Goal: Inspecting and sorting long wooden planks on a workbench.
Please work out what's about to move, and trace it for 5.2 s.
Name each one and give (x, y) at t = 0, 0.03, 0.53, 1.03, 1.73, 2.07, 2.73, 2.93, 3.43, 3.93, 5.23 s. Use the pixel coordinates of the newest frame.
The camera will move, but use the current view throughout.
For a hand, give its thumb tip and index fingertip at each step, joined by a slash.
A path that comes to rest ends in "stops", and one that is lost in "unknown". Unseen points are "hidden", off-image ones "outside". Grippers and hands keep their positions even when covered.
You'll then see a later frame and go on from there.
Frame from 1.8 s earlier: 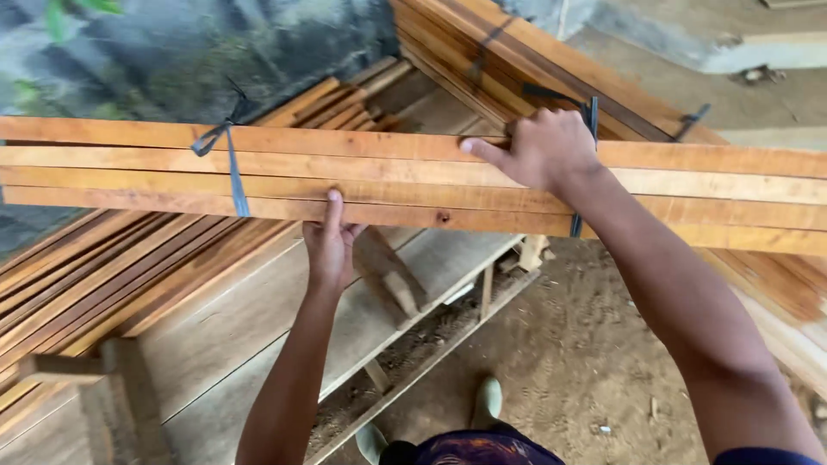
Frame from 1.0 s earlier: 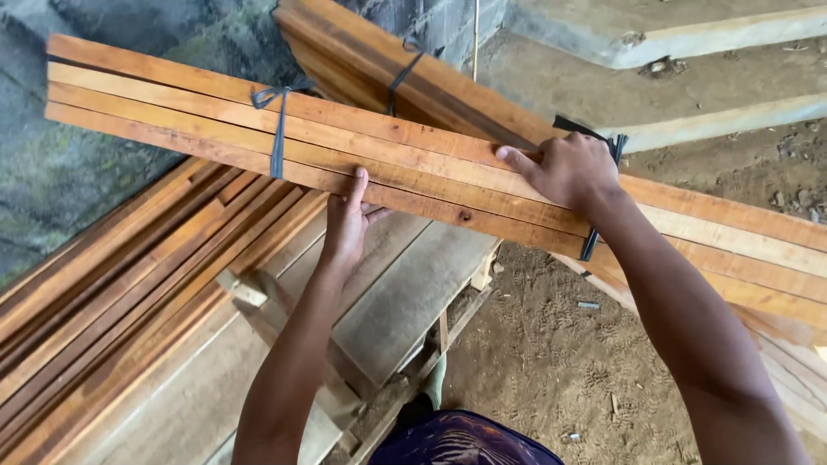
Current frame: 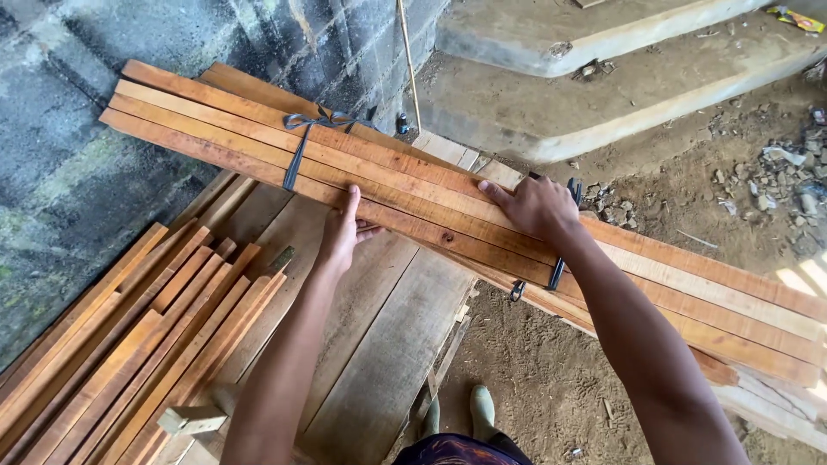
tied bundle of wooden planks: (455, 212) (456, 211) (452, 217) (457, 216) (458, 214) (461, 211) (462, 214) (459, 210) (466, 213) (464, 207) (446, 182)
left hand: (354, 185)/(360, 203) (354, 184)/(361, 203) (358, 193)/(325, 198) (360, 196)/(326, 190) (369, 184)/(328, 158) (375, 187)/(338, 163) (370, 194)/(337, 166) (380, 188)/(373, 153) (435, 193)/(420, 165) (430, 183)/(419, 158) (385, 248)/(375, 226)
right hand: (484, 185)/(519, 223) (484, 184)/(519, 223) (452, 199)/(474, 180) (435, 256)/(444, 191) (437, 252)/(445, 185) (438, 249)/(444, 185) (436, 254)/(442, 187) (432, 205)/(455, 172) (444, 190)/(472, 190) (444, 183)/(475, 183) (415, 218)/(414, 188)

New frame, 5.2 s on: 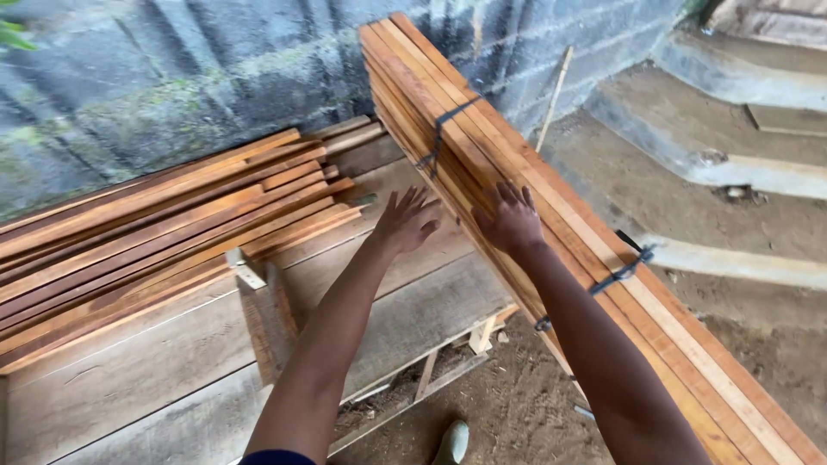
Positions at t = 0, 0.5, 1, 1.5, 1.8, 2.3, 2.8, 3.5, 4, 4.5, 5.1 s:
long wooden plank: hidden hidden hidden (72, 275) (72, 275) (72, 275) (72, 275) (72, 275) (83, 284) (87, 289) (78, 308)
left hand: (437, 225)/(437, 205) (275, 288)/(267, 255) (115, 342)/(93, 307) (67, 343)/(37, 316) (10, 364)/outside (13, 377)/outside (77, 382)/(68, 358) (47, 338)/(34, 320) (52, 324)/(40, 319) (51, 332)/(36, 326) (43, 358)/(14, 343)
right hand: (474, 213)/(486, 189) (320, 279)/(337, 235) (178, 337)/(185, 288) (114, 307)/(107, 258) (81, 309)/(82, 262) (82, 323)/(97, 280) (152, 319)/(164, 287) (170, 269)/(175, 243) (160, 260)/(185, 237) (172, 267)/(197, 243) (186, 276)/(178, 255)

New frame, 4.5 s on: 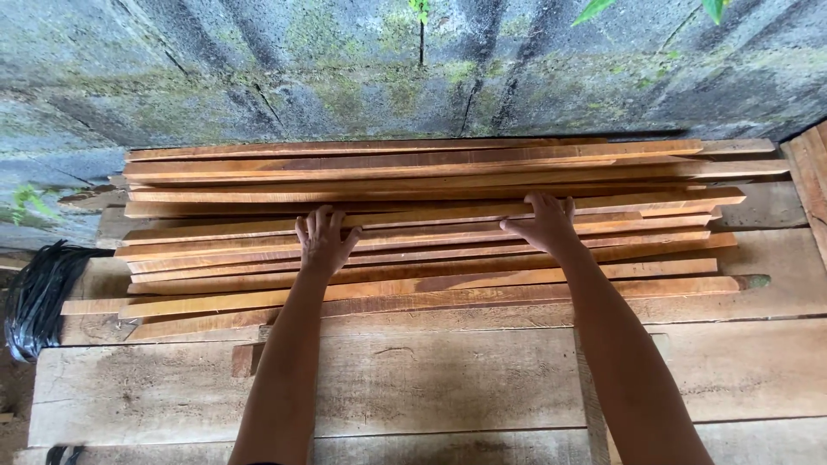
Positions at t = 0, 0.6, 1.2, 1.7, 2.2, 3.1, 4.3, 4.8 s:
long wooden plank: (433, 216) (432, 240) (451, 283) (447, 390) (445, 388) (449, 375) stops
left hand: (359, 230)/(342, 215) (342, 252)/(331, 230) (328, 265)/(321, 253) (359, 355)/(323, 323) (368, 370)/(345, 345) (383, 348)/(373, 336) (369, 355)/(360, 348) (369, 343)/(358, 346)
right hand: (503, 222)/(526, 201) (520, 242)/(533, 221) (565, 264)/(573, 240) (561, 351)/(594, 321) (537, 365)/(558, 343) (511, 352)/(522, 347) (535, 357)/(550, 345) (541, 339)/(551, 344)

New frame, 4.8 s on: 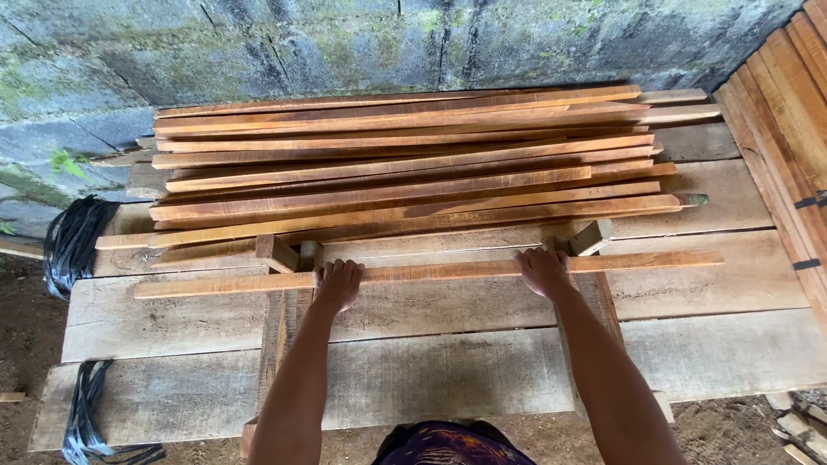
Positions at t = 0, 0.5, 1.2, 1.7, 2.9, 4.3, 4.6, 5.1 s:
long wooden plank: (411, 160) (411, 160) (411, 160) (411, 160) (397, 172) (427, 264) stops
left hand: (364, 265)/(355, 275) (357, 248)/(351, 262) (347, 234)/(337, 218) (337, 217)/(322, 193) (322, 196)/(308, 174) (339, 284)/(330, 262) (346, 289)/(337, 270) (353, 287)/(338, 271)
right hand: (514, 255)/(524, 266) (513, 246)/(519, 249) (491, 215)/(494, 199) (492, 199)/(503, 163) (513, 177)/(518, 153) (526, 269)/(532, 247) (517, 276)/(519, 254) (514, 279)/(517, 256)

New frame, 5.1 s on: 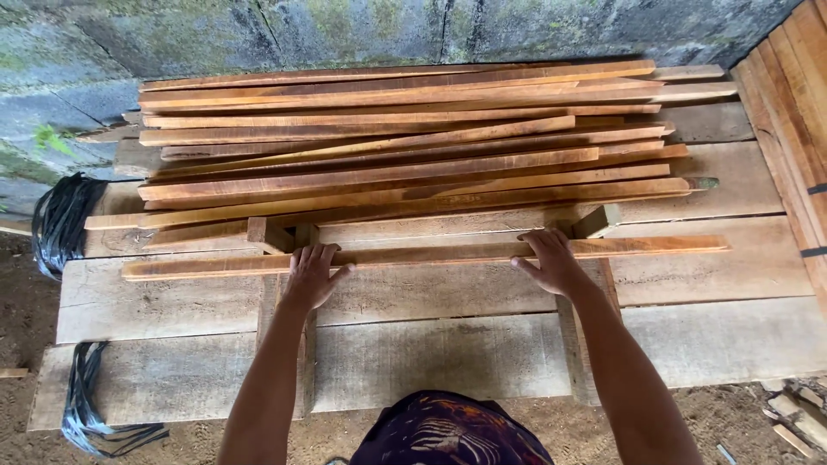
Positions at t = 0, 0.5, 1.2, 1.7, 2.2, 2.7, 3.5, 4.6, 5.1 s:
left hand: (352, 270)/(337, 253) (349, 267)/(335, 240) (360, 273)/(342, 252) (375, 275)/(366, 244) (389, 265)/(387, 247) (368, 268)/(360, 250) (399, 255)/(373, 258) (357, 173)/(339, 172) (345, 130)/(337, 109)
right hand: (517, 263)/(519, 240) (522, 257)/(533, 235) (512, 271)/(524, 244) (504, 263)/(505, 244) (522, 262)/(514, 239) (517, 265)/(524, 245) (480, 260)/(501, 255) (480, 157)/(485, 137) (482, 113)/(488, 84)

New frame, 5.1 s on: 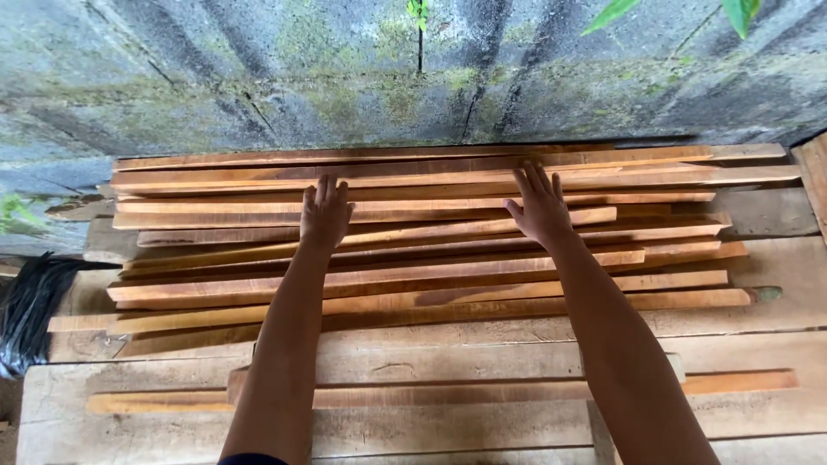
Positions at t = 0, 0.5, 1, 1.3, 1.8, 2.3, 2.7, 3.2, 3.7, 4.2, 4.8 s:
long wooden plank with dark patch: (413, 174) (416, 191) (430, 226) (435, 252) (445, 339) (458, 399) (451, 420) (446, 404) (444, 406) (447, 410) (450, 397)
left hand: (350, 207)/(342, 185) (343, 199)/(335, 185) (341, 234)/(334, 214) (337, 251)/(327, 239) (339, 342)/(303, 312) (336, 394)/(311, 368) (354, 417)/(336, 390) (343, 397)/(339, 387) (344, 393)/(340, 386) (424, 395)/(427, 398) (360, 387)/(355, 350)
right hand: (507, 202)/(515, 169) (509, 188)/(516, 174) (536, 227)/(539, 210) (545, 254)/(552, 227) (563, 330)/(591, 304) (559, 393)/(586, 366) (543, 412)/(558, 387) (545, 401)/(553, 395) (533, 401)/(550, 393) (471, 394)/(471, 391) (531, 401)/(540, 354)

